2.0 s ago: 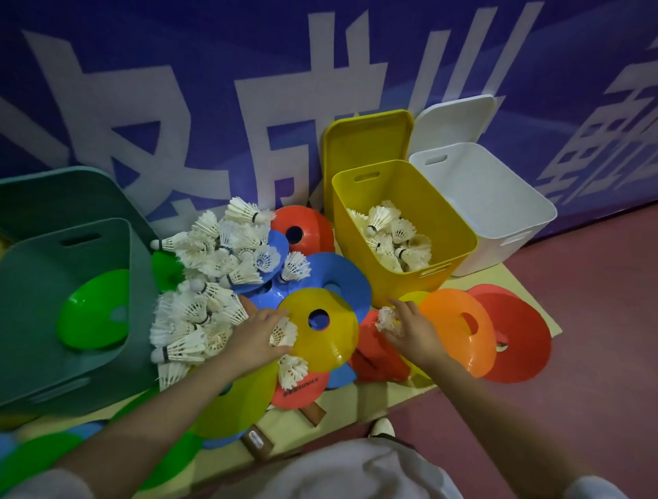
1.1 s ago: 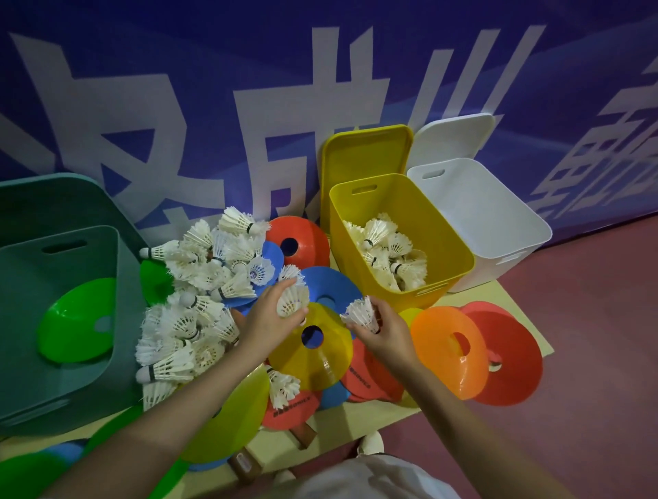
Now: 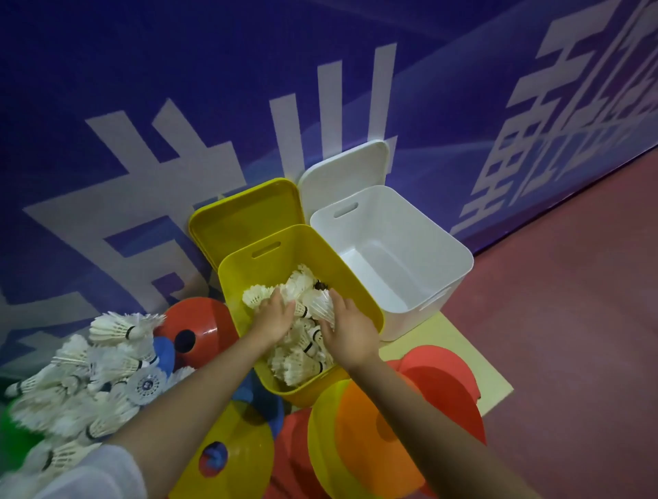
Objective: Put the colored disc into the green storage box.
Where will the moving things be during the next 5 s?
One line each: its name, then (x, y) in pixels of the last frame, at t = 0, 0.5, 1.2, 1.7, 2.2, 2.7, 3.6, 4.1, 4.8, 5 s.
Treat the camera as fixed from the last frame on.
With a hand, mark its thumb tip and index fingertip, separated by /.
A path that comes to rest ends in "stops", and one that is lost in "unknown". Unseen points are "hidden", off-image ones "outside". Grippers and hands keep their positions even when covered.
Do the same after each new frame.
white feather shuttlecock: (320, 306) (318, 317) (309, 336) hidden hidden hidden hidden hidden hidden hidden
white feather shuttlecock: (110, 420) (110, 420) (110, 420) (117, 417) (125, 414) (131, 402) (235, 306) (274, 274) (274, 279) hidden
white shuttlecock: (180, 378) (180, 378) (180, 378) (180, 378) (183, 387) (174, 395) (334, 308) (318, 267) (289, 270) (289, 270)
left hand: (293, 300)/(276, 287) (268, 309)/(257, 284) (228, 349)/(224, 326) (116, 410)/(119, 380) (128, 433)/(111, 384) (135, 413)/(118, 379) (245, 309)/(229, 286) (282, 275)/(263, 254) (278, 283)/(264, 267) (271, 278)/(261, 259)
right hand: (321, 316)/(333, 285) (318, 324)/(327, 306) (310, 346)/(313, 319) (217, 356)/(212, 337) (176, 405)/(182, 350) (157, 403)/(166, 365) (321, 311)/(338, 288) (307, 269)/(320, 255) (298, 265)/(321, 253) (303, 266)/(319, 253)

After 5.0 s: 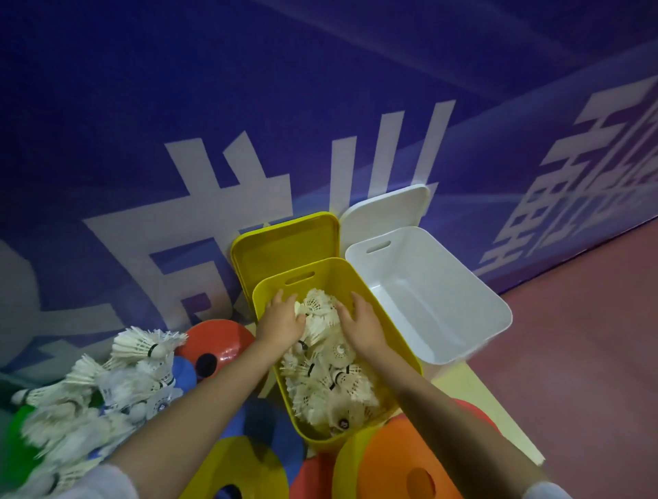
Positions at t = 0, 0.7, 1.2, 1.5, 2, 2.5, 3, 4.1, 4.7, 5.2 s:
white feather shuttlecock: hidden hidden hidden outside outside outside (303, 354) (313, 363) hidden hidden
white feather shuttlecock: hidden hidden (123, 498) (125, 486) (126, 474) (192, 401) (372, 341) (349, 325) (357, 334) (357, 334)
left hand: (302, 311)/(293, 289) (83, 448)/(97, 417) outside outside outside outside/(97, 459) (322, 361)/(309, 327) (303, 358)/(316, 344) (220, 390)/(234, 374) outside
right hand: (338, 302)/(353, 290) (169, 456)/(171, 432) outside/(105, 478) outside/(110, 486) outside/(122, 456) (159, 434)/(164, 408) (361, 354)/(371, 326) (349, 327)/(360, 304) (281, 420)/(277, 397) outside

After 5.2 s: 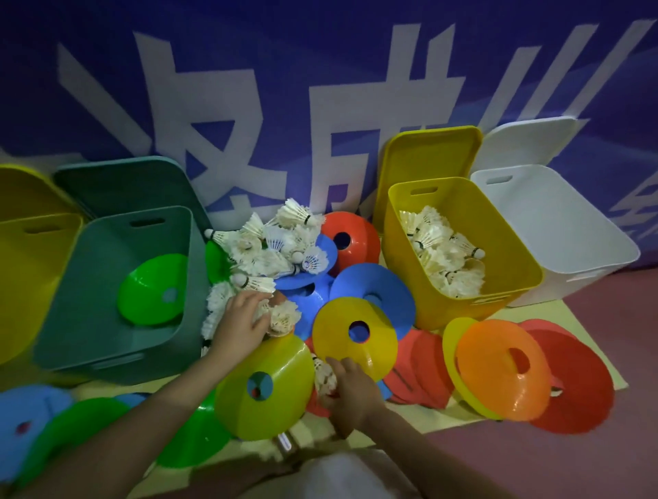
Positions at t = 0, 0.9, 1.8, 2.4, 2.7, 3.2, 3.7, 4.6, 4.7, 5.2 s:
white feather shuttlecock: (281, 317) (310, 275) (436, 225) (426, 237) (421, 241) hidden hidden hidden hidden hidden
white feather shuttlecock: (325, 378) (367, 321) (468, 251) (465, 260) (467, 257) hidden hidden hidden hidden hidden
white feather shuttlecock: (254, 283) (254, 283) (254, 283) (254, 283) (254, 283) (254, 283) (255, 288) (267, 269) (274, 269) (380, 237)
white feather shuttlecock: hidden hidden hidden hidden hidden (293, 316) (274, 316) (307, 298) (321, 292) (436, 262)
left hand: (269, 315)/(268, 298) (319, 287)/(313, 257) (447, 232)/(436, 209) (430, 242)/(428, 220) (427, 240)/(427, 231) (343, 243)/(352, 231) (247, 297)/(243, 275) (260, 273)/(259, 258) (269, 270)/(268, 255) (380, 243)/(378, 222)
right hand: (322, 392)/(328, 353) (361, 334)/(378, 306) (471, 258)/(483, 245) (464, 262)/(480, 253) (473, 258)/(483, 251) (411, 249)/(405, 243) (269, 321)/(273, 295) (303, 303)/(315, 280) (320, 298)/(331, 275) (436, 270)/(454, 250)

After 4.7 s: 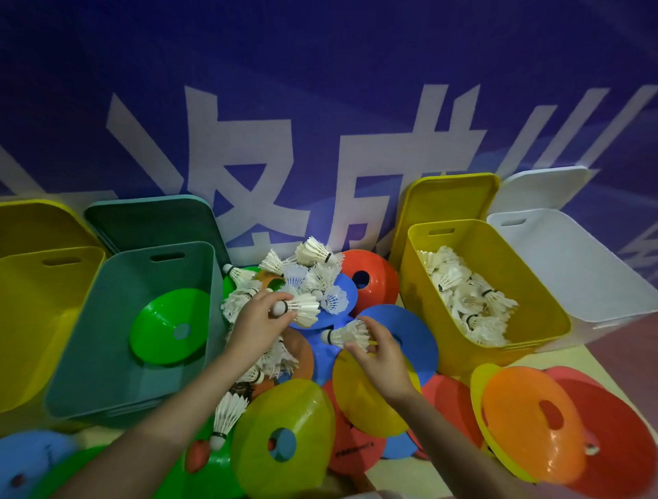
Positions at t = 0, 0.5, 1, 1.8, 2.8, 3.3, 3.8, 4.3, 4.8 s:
white feather shuttlecock: (298, 309) (407, 279) (463, 281) (456, 296) (459, 292) (459, 292) (459, 292) (459, 292) hidden
white feather shuttlecock: (347, 335) (466, 308) (535, 297) (466, 257) stops
white feather shuttlecock: hidden (291, 303) (291, 303) (291, 303) (288, 300) (287, 299) (293, 303) (314, 268) (452, 289)
white plastic shuttlecock: (333, 299) (333, 299) (333, 299) (333, 299) (333, 299) (336, 300) (330, 303) (369, 289) (530, 307)
left hand: (295, 312)/(295, 296) (409, 287)/(406, 265) (469, 285)/(464, 262) (461, 287)/(455, 283) (344, 281)/(351, 269) (300, 304)/(287, 277) (298, 305)/(296, 280) (320, 266)/(313, 251) (470, 290)/(461, 273)
right hand: (346, 342)/(356, 318) (467, 317)/(484, 296) (531, 300)/(546, 280) (468, 258)/(480, 241) (396, 317)/(389, 312) (334, 305)/(345, 281) (321, 308)/(331, 280) (368, 286)/(374, 273) (536, 302)/(549, 287)

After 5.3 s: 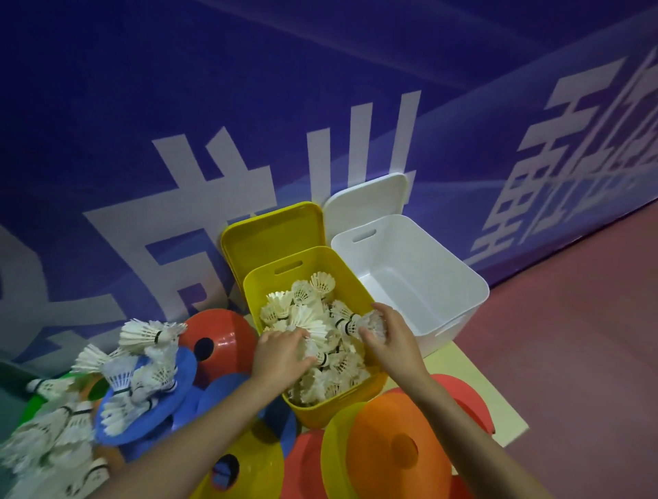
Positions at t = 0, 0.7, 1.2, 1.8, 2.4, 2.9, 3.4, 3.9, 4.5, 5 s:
white plastic shuttlecock: (366, 325) (325, 304) hidden hidden hidden hidden hidden hidden hidden hidden
white feather shuttlecock: (121, 415) (121, 415) (121, 415) (125, 410) (129, 406) (104, 413) (191, 372) (281, 301) (292, 308) (292, 317)
white shuttlecock: (150, 381) (150, 381) (150, 381) (150, 381) (144, 383) (167, 384) (239, 349) (355, 328) (353, 331) (331, 310)
left hand: (320, 353)/(309, 331) (300, 347)/(295, 337) (283, 334)/(292, 330) (119, 411)/(112, 390) (134, 422)/(120, 381) (105, 419)/(90, 390) (194, 384)/(181, 359) (290, 305)/(276, 286) (295, 312)/(283, 289) (289, 308)/(283, 295)
right hand: (360, 324)/(371, 301) (323, 305)/(338, 286) (327, 314)/(323, 309) (185, 384)/(194, 356) (150, 392)/(145, 354) (155, 392)/(167, 366) (236, 357)/(241, 338) (347, 332)/(361, 313) (345, 331)/(359, 317) (326, 308)/(337, 292)

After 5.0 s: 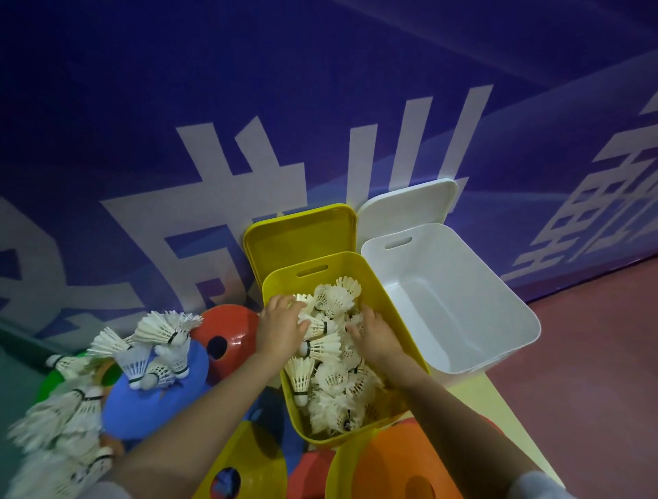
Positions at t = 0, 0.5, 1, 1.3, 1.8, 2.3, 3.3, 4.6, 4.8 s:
white plastic shuttlecock: (134, 364) (134, 364) (134, 364) (131, 358) (146, 356) (116, 367) (330, 372) hidden hidden
white feather shuttlecock: (175, 357) (175, 357) (175, 357) (175, 357) (167, 353) (201, 351) (370, 340) hidden hidden
left hand: (310, 318)/(305, 301) (275, 322)/(280, 303) (117, 377)/(112, 356) (120, 367)/(108, 347) (139, 363)/(122, 341) (106, 377)/(83, 346) (328, 381)/(327, 343) (267, 362)/(277, 343) (194, 371)/(202, 351)
right hand: (349, 323)/(363, 305) (323, 333)/(331, 308) (191, 372)/(199, 354) (161, 369)/(175, 357) (149, 361)/(165, 344) (185, 363)/(209, 339) (370, 355)/(381, 331) (321, 362)/(320, 342) (251, 374)/(248, 354)

